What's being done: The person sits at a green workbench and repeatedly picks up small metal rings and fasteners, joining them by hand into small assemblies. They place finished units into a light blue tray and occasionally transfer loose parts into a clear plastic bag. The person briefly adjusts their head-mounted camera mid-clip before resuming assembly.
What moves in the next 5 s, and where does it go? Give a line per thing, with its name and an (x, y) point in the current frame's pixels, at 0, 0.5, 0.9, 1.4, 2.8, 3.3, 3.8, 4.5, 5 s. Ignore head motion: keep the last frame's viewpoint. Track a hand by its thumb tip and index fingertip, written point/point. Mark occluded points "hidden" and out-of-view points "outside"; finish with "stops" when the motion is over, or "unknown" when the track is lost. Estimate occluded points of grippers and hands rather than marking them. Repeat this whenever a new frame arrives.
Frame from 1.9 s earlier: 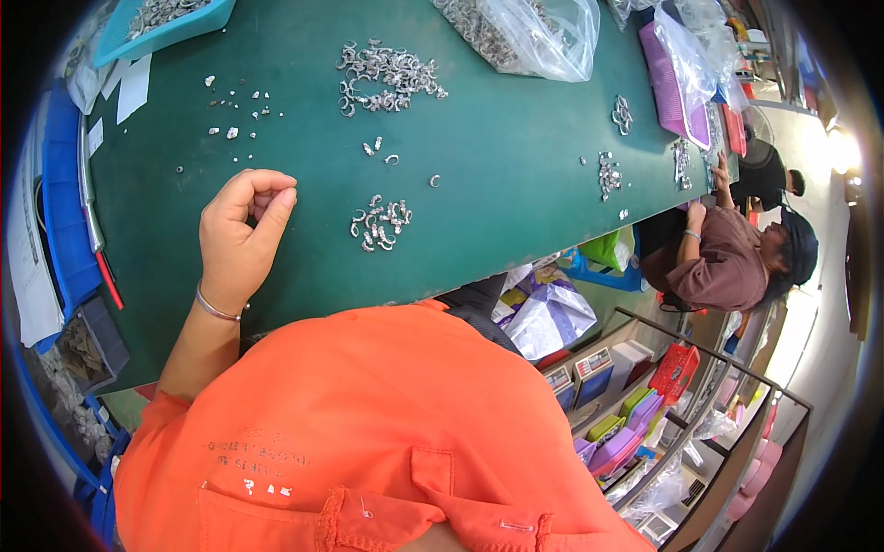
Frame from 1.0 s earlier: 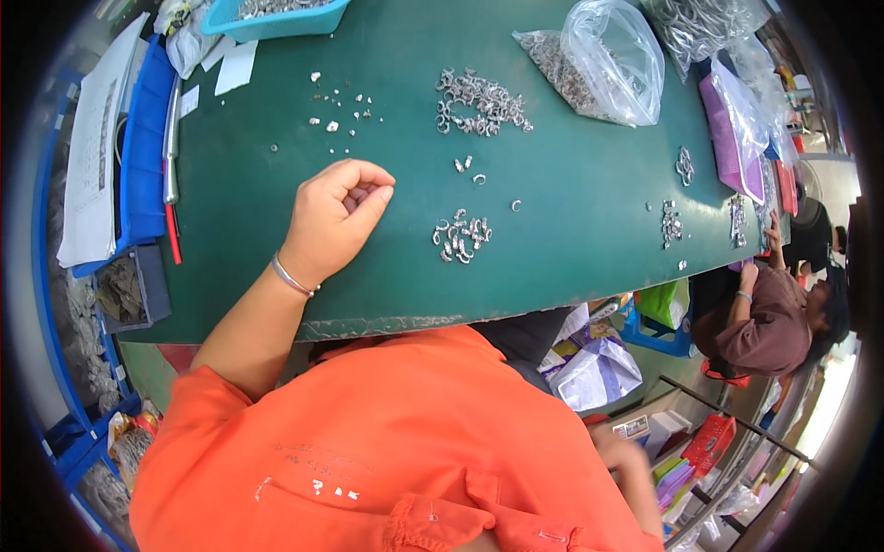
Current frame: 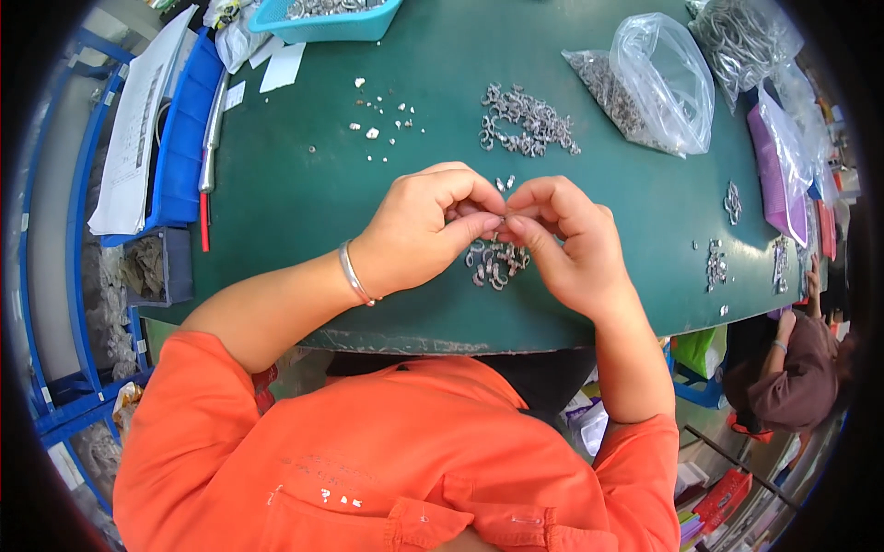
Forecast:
small curved metal clasp: (503, 217) (471, 207) (470, 205) hidden hidden hidden hidden hidden hidden
small curved metal clasp: (519, 203) (519, 203) (517, 229) (515, 262) hidden hidden hidden hidden hidden
small curved metal clasp: hidden hidden hidden hidden hidden (537, 210) (517, 208) hidden hidden
left hand: (487, 223)/(493, 210) (459, 197)/(472, 190) (463, 193)/(479, 178) (482, 207)/(484, 199) (483, 194)/(493, 184) (479, 260)/(485, 256) (506, 209)/(512, 197) (496, 223)/(499, 216) (486, 220)/(493, 216)
right hand: (516, 217)/(515, 207) (534, 203)/(534, 194) (525, 200)/(518, 185) (530, 254)/(521, 247) (540, 199)/(538, 186) (541, 219)/(541, 208) (532, 210)/(533, 201) (552, 190)/(560, 181) (565, 211)/(563, 201)

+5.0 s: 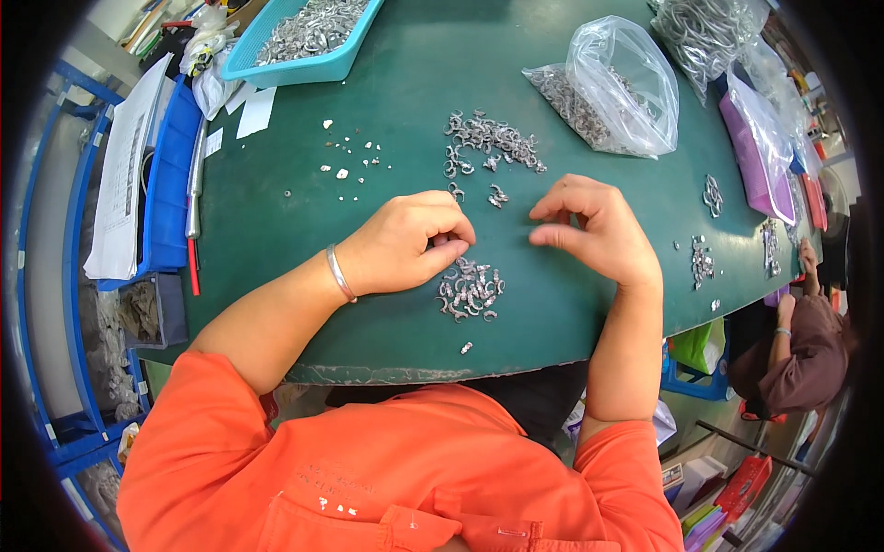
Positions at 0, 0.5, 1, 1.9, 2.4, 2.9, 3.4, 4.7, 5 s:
left hand: (460, 245)/(466, 241) (492, 198)/(489, 191) (355, 50)/(357, 44) (500, 187)/(500, 179) (468, 196)/(477, 192) (468, 186)/(470, 183) (472, 275)/(482, 253) (450, 246)/(451, 240) (426, 212)/(438, 196)
right hand: (538, 229)/(535, 219) (516, 194)/(515, 185) (511, 199)/(511, 181) (523, 191)/(524, 171) (496, 192)/(500, 184) (497, 190)/(494, 184) (518, 271)/(501, 251) (484, 231)/(476, 220) (491, 210)/(478, 193)

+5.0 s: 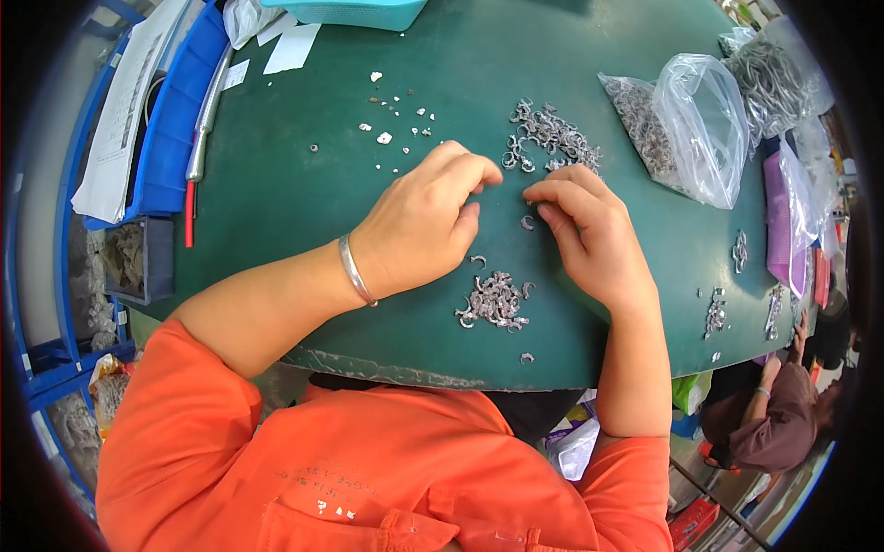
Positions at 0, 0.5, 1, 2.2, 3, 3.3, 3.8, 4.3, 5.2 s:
left hand: (471, 202)/(491, 189) (492, 192)/(518, 164) (496, 185)/(506, 178) (493, 153)/(503, 143) (495, 184)/(500, 174) (501, 188)/(507, 179) (511, 212)/(527, 189) (513, 205)/(520, 196) (514, 242)/(533, 233)
right hand: (540, 215)/(532, 195) (559, 196)/(535, 165) (557, 220)/(560, 198) (534, 203)/(533, 197) (531, 221)/(535, 219) (563, 192)/(564, 184) (566, 208)/(568, 196) (575, 219)/(579, 210) (573, 245)/(577, 227)

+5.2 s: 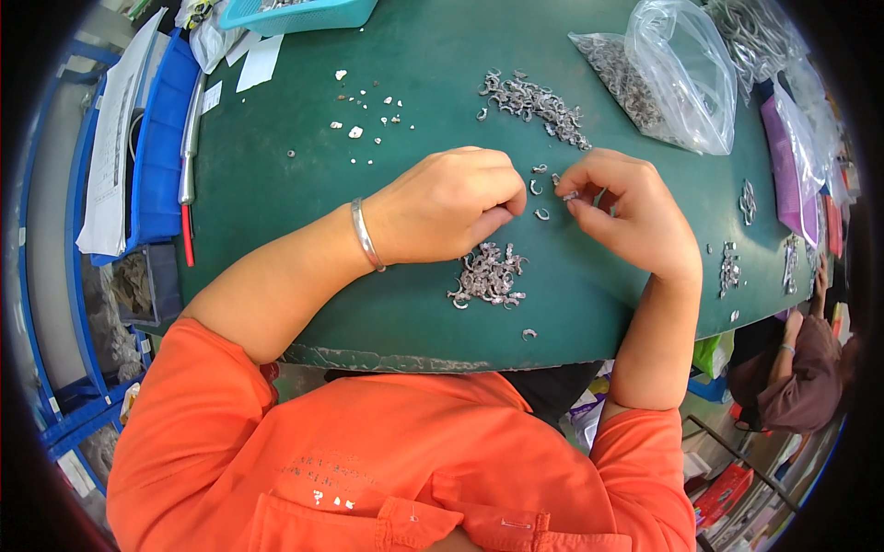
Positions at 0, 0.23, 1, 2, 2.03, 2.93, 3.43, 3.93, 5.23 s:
left hand: (501, 217)/(518, 204) (511, 215)/(521, 202) (461, 148)/(484, 106) (485, 176)/(493, 163) (485, 172)/(493, 160) (487, 158)/(493, 147) (496, 166)/(502, 154) (494, 258)/(493, 254) (525, 167)/(531, 146)
right hand: (563, 212)/(566, 193) (549, 236)/(546, 217) (545, 220)/(528, 203) (563, 175)/(561, 161) (557, 179)/(554, 165) (529, 190)/(519, 168) (514, 182)/(517, 171) (545, 189)/(542, 177) (540, 164)/(531, 167)

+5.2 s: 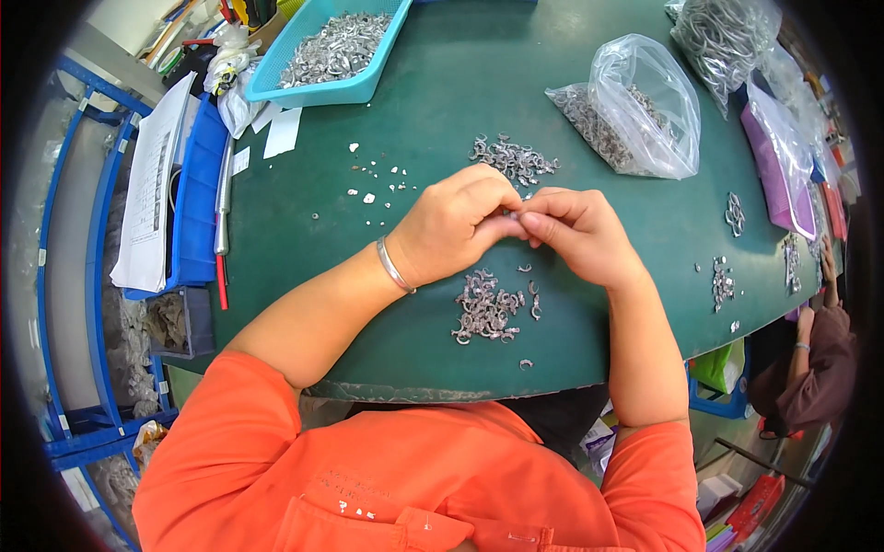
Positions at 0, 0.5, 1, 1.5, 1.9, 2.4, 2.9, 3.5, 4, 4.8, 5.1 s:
small curved metal clasp: hidden hidden hidden hidden hidden hidden hidden hidden hidden (523, 198) (527, 273)
left hand: (512, 218)/(514, 199) (315, 54)/(313, 47) (495, 189)/(494, 182) (500, 213)/(505, 194) (512, 208)/(514, 194) (501, 189)/(503, 184) (485, 186)/(492, 179) (494, 197)/(498, 190) (490, 182)/(497, 176) (505, 196)/(512, 184) (481, 209)/(486, 203)
right hand: (525, 214)/(518, 217) (530, 203)/(532, 196) (518, 199)/(516, 191) (519, 219)/(528, 209) (527, 207)/(526, 190) (541, 196)/(542, 183) (546, 215)/(546, 203) (564, 208)/(564, 202) (550, 249)/(545, 240) (527, 203)/(528, 194) (544, 255)/(531, 250)

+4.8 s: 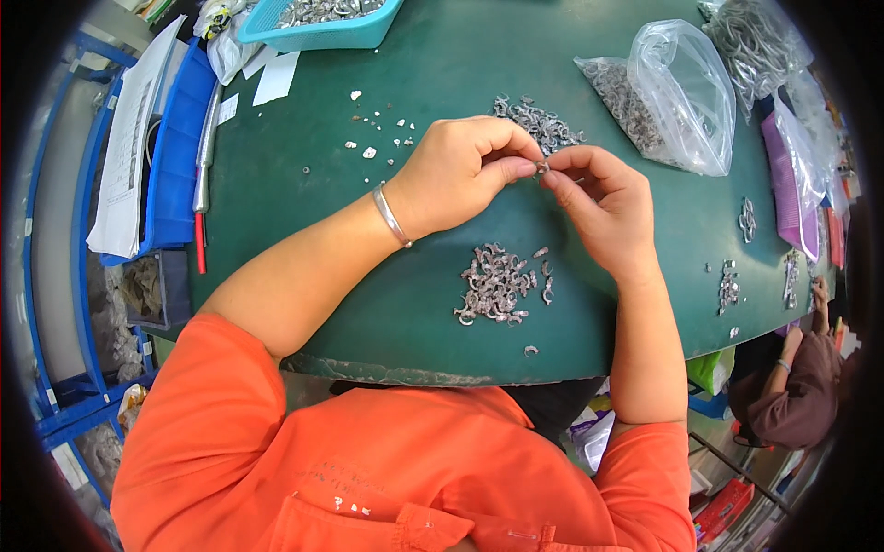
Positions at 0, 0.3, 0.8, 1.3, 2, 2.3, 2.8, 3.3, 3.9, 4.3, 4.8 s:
small curved metal clasp: (543, 168) (540, 251) hidden hidden hidden hidden hidden hidden hidden hidden hidden
left hand: (524, 164)/(532, 152) (495, 175)/(501, 170) (500, 154)/(503, 144) (519, 178)/(526, 167) (514, 149)/(514, 141) (513, 232)/(522, 219) (513, 172)/(518, 162) (382, 16)/(386, 4) (500, 155)/(512, 152) (511, 155)/(522, 148) (524, 190)/(537, 176)
right hand: (546, 174)/(548, 165) (559, 234)/(547, 227) (554, 173)/(551, 161) (566, 171)/(561, 167) (592, 154)/(578, 133) (585, 168)/(563, 145) (578, 174)/(555, 152) (566, 185)/(565, 170) (586, 180)/(582, 169) (585, 186)/(582, 178) (583, 207)/(578, 199)

